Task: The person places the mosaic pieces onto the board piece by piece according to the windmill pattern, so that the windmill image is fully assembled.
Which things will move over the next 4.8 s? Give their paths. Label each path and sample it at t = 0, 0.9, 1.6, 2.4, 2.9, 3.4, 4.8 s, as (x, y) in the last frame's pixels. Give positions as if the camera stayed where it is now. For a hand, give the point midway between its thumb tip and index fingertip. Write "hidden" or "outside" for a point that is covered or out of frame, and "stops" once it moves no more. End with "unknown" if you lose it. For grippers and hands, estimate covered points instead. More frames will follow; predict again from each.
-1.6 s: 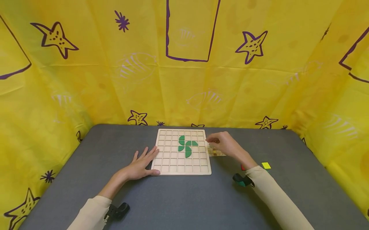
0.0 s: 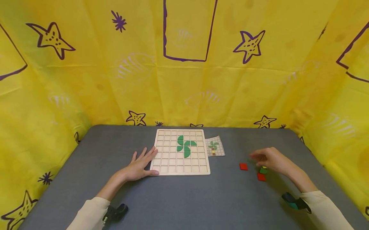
green quarter-circle tile: (264, 171) (263, 171) (260, 169) (249, 159) (236, 155) (224, 154) (191, 148)
right hand: (252, 163) (260, 172) (259, 169) (249, 160) (236, 156) (223, 156) (187, 148)

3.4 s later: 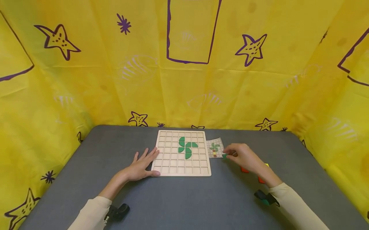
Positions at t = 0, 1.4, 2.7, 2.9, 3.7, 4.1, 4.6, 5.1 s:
green quarter-circle tile: (225, 155) (192, 149) (174, 148) stops
right hand: (224, 157) (188, 149) (170, 146) (171, 147) (171, 145) (179, 145) (192, 147) (206, 152)

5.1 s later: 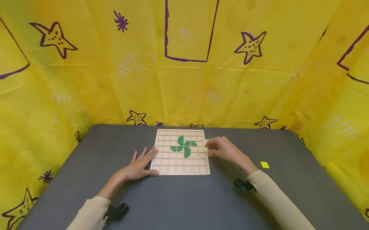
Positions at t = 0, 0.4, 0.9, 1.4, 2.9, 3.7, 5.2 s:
red square tile: (243, 167) (243, 167) (243, 167) (243, 167) (223, 157) (204, 156) (180, 154)
right hand: (205, 151) (215, 153) (233, 160) (242, 167) (222, 157) (200, 156) (177, 153)

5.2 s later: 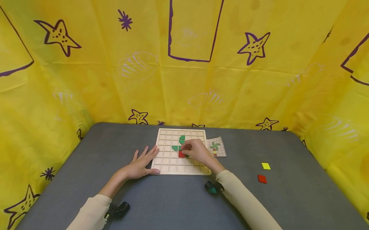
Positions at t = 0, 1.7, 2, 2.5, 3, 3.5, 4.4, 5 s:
right hand: (179, 153) (183, 152) (189, 153) (209, 151) (224, 151) (241, 154) (263, 163) (265, 165)

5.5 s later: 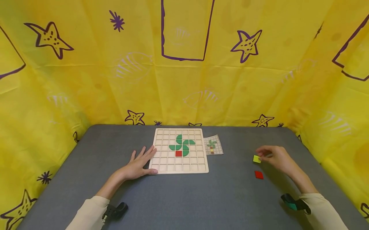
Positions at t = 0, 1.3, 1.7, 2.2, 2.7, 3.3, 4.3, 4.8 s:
yellow square tile: (257, 159) (227, 155) (218, 155) (204, 154) (192, 154) (180, 159) stops
right hand: (257, 157) (226, 154) (217, 153) (202, 153) (189, 152) (177, 157) (176, 159) (187, 159)

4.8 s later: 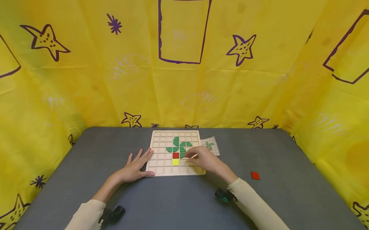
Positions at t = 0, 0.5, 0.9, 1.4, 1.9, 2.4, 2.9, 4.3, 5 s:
red square tile: (255, 176) (255, 176) (255, 176) (255, 176) (255, 176) (255, 175) (255, 174) (224, 166) (210, 165)
right hand: (184, 161) (207, 157) (221, 156) (236, 158) (250, 167) (253, 174) (253, 173) (223, 164) (208, 164)

